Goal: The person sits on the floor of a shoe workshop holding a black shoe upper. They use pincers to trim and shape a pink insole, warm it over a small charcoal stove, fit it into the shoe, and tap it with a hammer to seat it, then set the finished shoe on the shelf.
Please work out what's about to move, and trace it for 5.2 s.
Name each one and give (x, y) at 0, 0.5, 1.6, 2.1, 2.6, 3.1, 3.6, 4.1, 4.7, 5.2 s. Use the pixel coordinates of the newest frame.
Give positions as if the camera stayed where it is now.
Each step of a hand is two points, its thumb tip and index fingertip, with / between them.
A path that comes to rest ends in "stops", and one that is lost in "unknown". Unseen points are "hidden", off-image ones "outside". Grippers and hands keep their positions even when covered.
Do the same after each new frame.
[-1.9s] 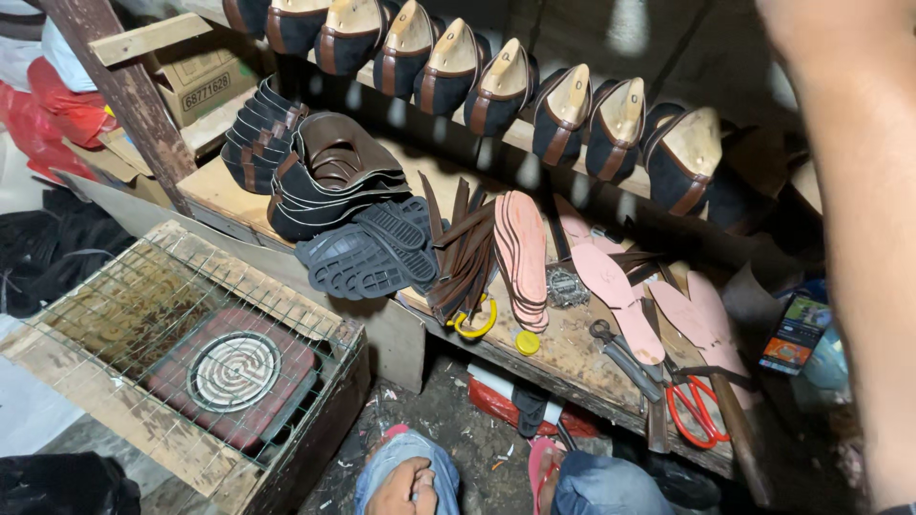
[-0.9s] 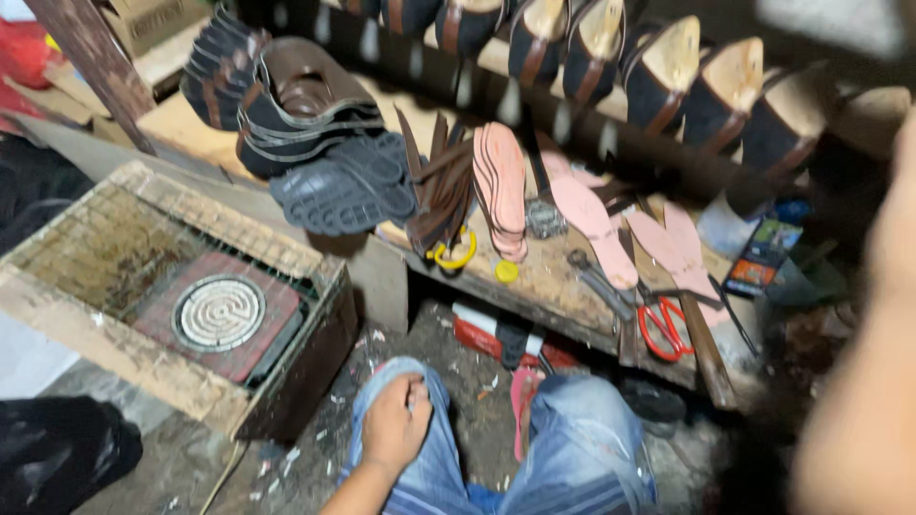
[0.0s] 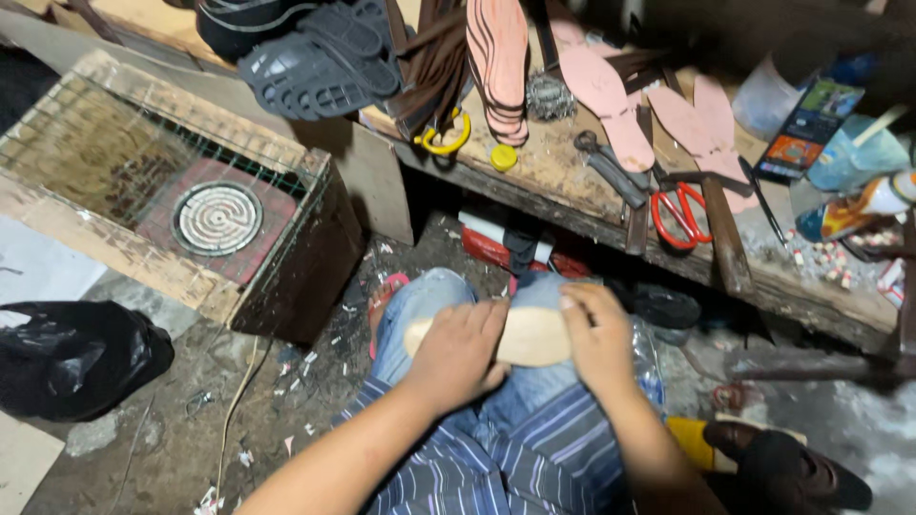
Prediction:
wooden shoe last: (504, 338) (498, 343) (479, 336) (583, 251) hidden hidden hidden hidden hidden hidden
stack of pink insoles: (499, 57) (499, 57) (499, 57) (499, 57) (499, 57) (499, 57) (500, 59) (538, 18) (498, 291) (522, 280)
left hand: (502, 370)/(503, 302) (495, 373)/(494, 303) (463, 356)/(468, 310) (487, 313)/(479, 268) (429, 309)/(413, 288) (437, 304)/(418, 288) (440, 300)/(420, 286) (440, 302)/(418, 285) (426, 268)/(425, 251) (476, 277)/(462, 232)
right hand: (563, 303)/(562, 294) (529, 304)/(537, 318) (520, 205)/(527, 182) (581, 309)/(562, 265) unknown

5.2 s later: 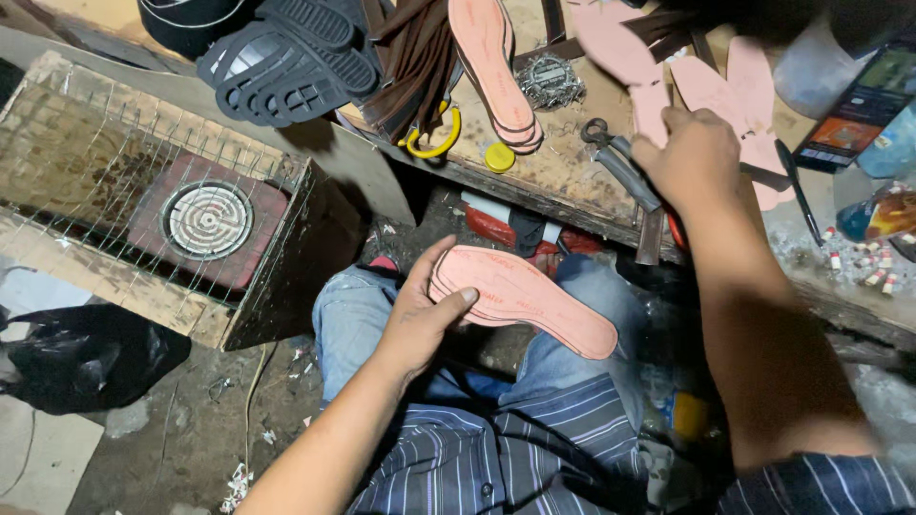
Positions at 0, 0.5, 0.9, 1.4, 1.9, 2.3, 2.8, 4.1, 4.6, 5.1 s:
stack of pink insoles: (521, 296) (500, 325) (504, 327) (505, 327) (508, 327) (509, 328) (510, 322) (508, 328) stops
pink insole template: (633, 69) (522, 301) (525, 300) (525, 298) (526, 302) (528, 304) (518, 302) stops
black pen: (799, 192) (799, 192) (799, 192) (799, 192) (799, 192) (799, 192) (799, 192) (835, 150) (602, 325) (604, 328)
left hand: (472, 294)/(457, 239) (478, 308)/(457, 252) (482, 307)/(464, 255) (480, 301)/(464, 252) (483, 304)/(469, 256) (482, 301)/(468, 259) (467, 292)/(455, 258) (454, 300)/(443, 268) stops
right hand: (635, 135)/(665, 104) (594, 373)/(592, 328) (599, 370)/(596, 335) (598, 365)/(593, 328) (591, 365)/(592, 330) (589, 364)/(592, 331) (583, 364)/(598, 321) (806, 201)/(813, 196) (564, 332)/(566, 319) (566, 327)/(567, 319)

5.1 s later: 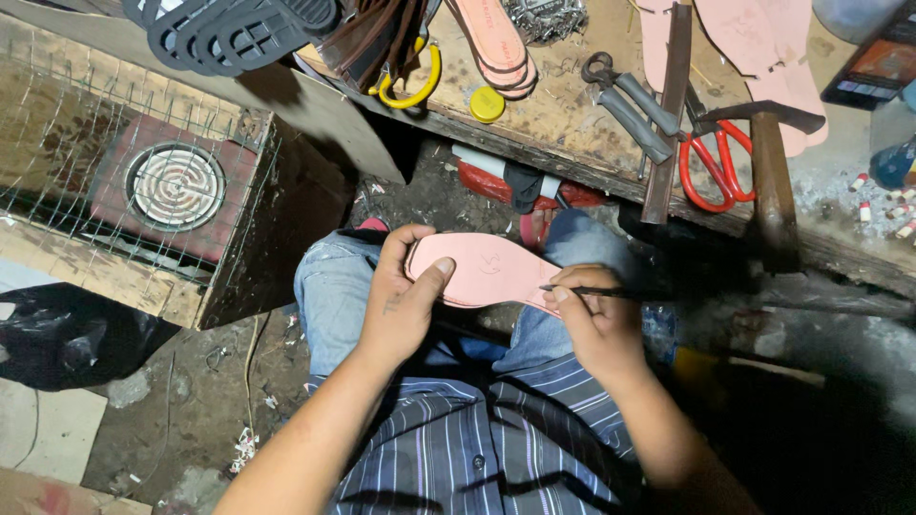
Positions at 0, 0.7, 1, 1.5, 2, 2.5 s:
stack of pink insoles: (494, 298) (498, 297) (495, 293) (507, 275) stops
pink insole template: (507, 275) (513, 275) (516, 270) (683, 115) (733, 78) (742, 69)
black pen: (604, 292) (635, 291) (582, 301) (738, 218) (791, 135) (784, 134)
left hand: (448, 267)/(433, 233) (448, 266)/(431, 231) (455, 275)/(438, 220) stops
right hand: (563, 292)/(564, 283) (590, 284)/(588, 265) (546, 317)/(562, 260) (691, 195)/(738, 142) (768, 102)/(813, 67) (737, 125)/(798, 90)

